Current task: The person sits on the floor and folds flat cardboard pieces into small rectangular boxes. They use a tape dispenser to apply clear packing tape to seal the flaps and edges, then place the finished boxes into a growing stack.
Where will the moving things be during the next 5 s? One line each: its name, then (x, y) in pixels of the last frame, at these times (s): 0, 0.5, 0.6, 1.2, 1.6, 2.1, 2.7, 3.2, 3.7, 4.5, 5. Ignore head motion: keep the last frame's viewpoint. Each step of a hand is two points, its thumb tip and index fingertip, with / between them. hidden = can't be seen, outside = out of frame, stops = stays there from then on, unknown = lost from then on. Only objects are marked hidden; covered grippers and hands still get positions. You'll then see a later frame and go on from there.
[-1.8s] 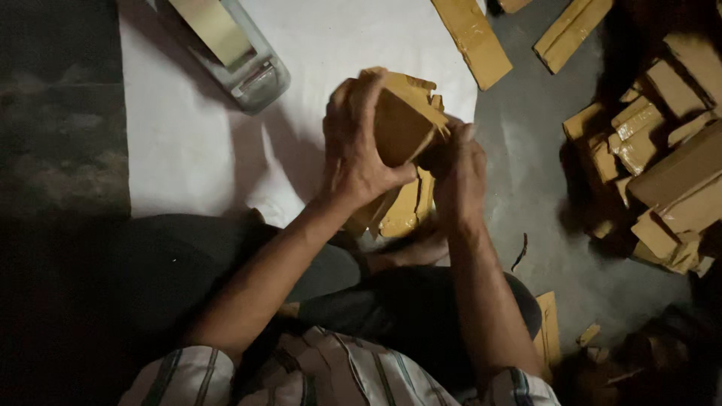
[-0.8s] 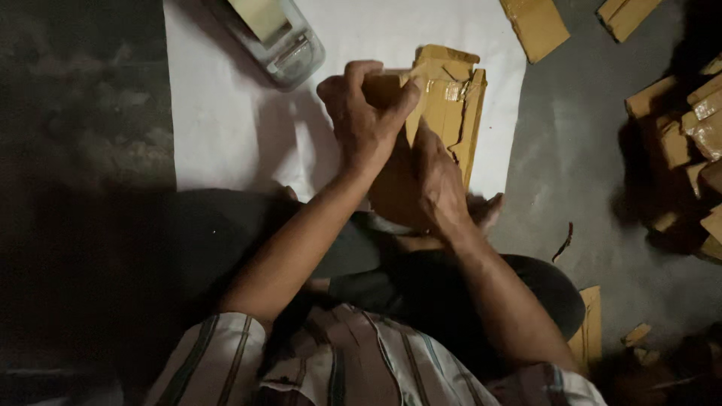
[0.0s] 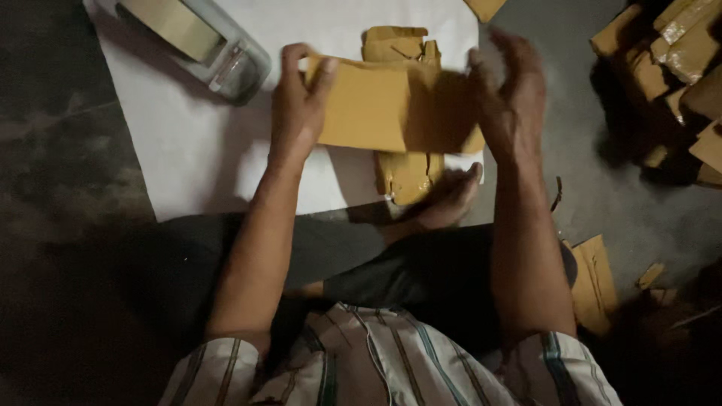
small brown cardboard box: (391, 107) (403, 102) (401, 104) (355, 127) (356, 113) (378, 93) (377, 100) (382, 97) (377, 95) (385, 97) (385, 99)
left hand: (336, 68)/(319, 60) (369, 130)/(343, 108) (389, 160)/(350, 87) (350, 129)/(322, 90) (392, 154)/(357, 103) (401, 140)/(350, 92) (406, 142)/(360, 95) (399, 129)/(359, 104) (404, 138)/(357, 88) (407, 136)/(363, 97) (399, 140)/(382, 107)
right hand: (476, 65)/(495, 36) (440, 89)/(476, 51) (429, 94)/(471, 40) (379, 147)/(375, 67) (367, 145)/(377, 84) (411, 101)/(409, 92) (394, 125)/(393, 96) (385, 123)/(390, 94) (415, 118)/(396, 71) (394, 121)/(401, 84) (394, 124)/(394, 75)

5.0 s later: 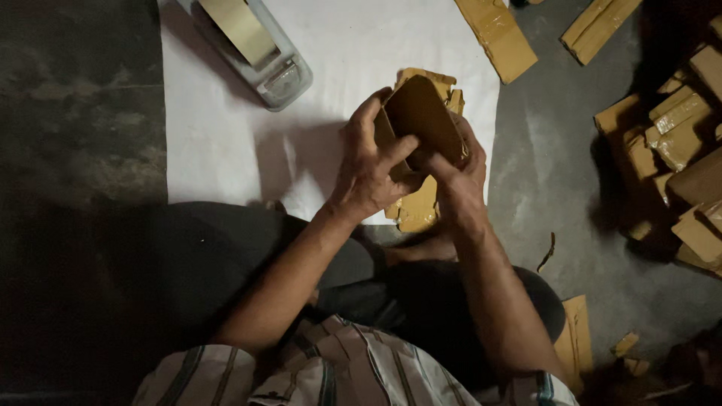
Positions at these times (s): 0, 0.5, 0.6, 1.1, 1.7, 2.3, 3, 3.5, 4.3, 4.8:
small brown cardboard box: (420, 132) (418, 136) (420, 138) (409, 140) (394, 143) (398, 139) (388, 147) (385, 176) (376, 199) (372, 200)
left hand: (424, 172)/(416, 139) (424, 161)/(410, 140) (425, 160)/(411, 135) (428, 166)/(412, 115) (426, 157)/(389, 122) (411, 145)/(381, 90) (407, 144)/(385, 98) (401, 140)/(384, 112) (383, 156)/(359, 128) (382, 152)/(360, 136)
right hand: (425, 157)/(431, 112) (428, 153)/(431, 122) (428, 150)/(429, 120) (406, 150)/(406, 114) (410, 140)/(417, 103) (371, 173)/(412, 106) (410, 137)/(415, 98) (418, 135)/(422, 104) (386, 156)/(409, 109) (394, 143)/(394, 117)

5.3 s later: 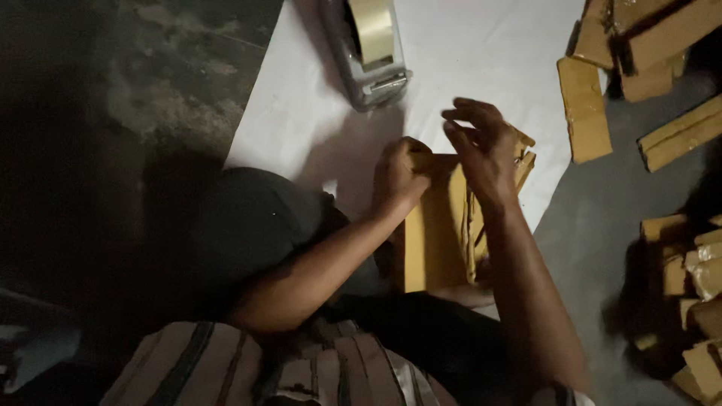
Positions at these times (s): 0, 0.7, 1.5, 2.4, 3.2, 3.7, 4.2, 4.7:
small brown cardboard box: (435, 222) (420, 168) (413, 184) (431, 220) (481, 211) (475, 209) (446, 210) (496, 205)
strip of clear tape: hidden (388, 73) (390, 114) (491, 207) (481, 220) hidden hidden hidden
left hand: (435, 171)/(423, 153) (418, 123)/(403, 108) (393, 120)/(385, 106) (445, 201)/(468, 174) (486, 213)/(493, 168) (471, 217)/(508, 192) (463, 206)/(469, 175) (468, 166)/(465, 122)
right hand: (449, 125)/(455, 102) (383, 57)/(394, 66) (397, 114)/(402, 121) (490, 205)/(540, 152) (504, 209)/(540, 191) (488, 211)/(506, 205) (446, 225)/(463, 221) (538, 222)/(563, 208)

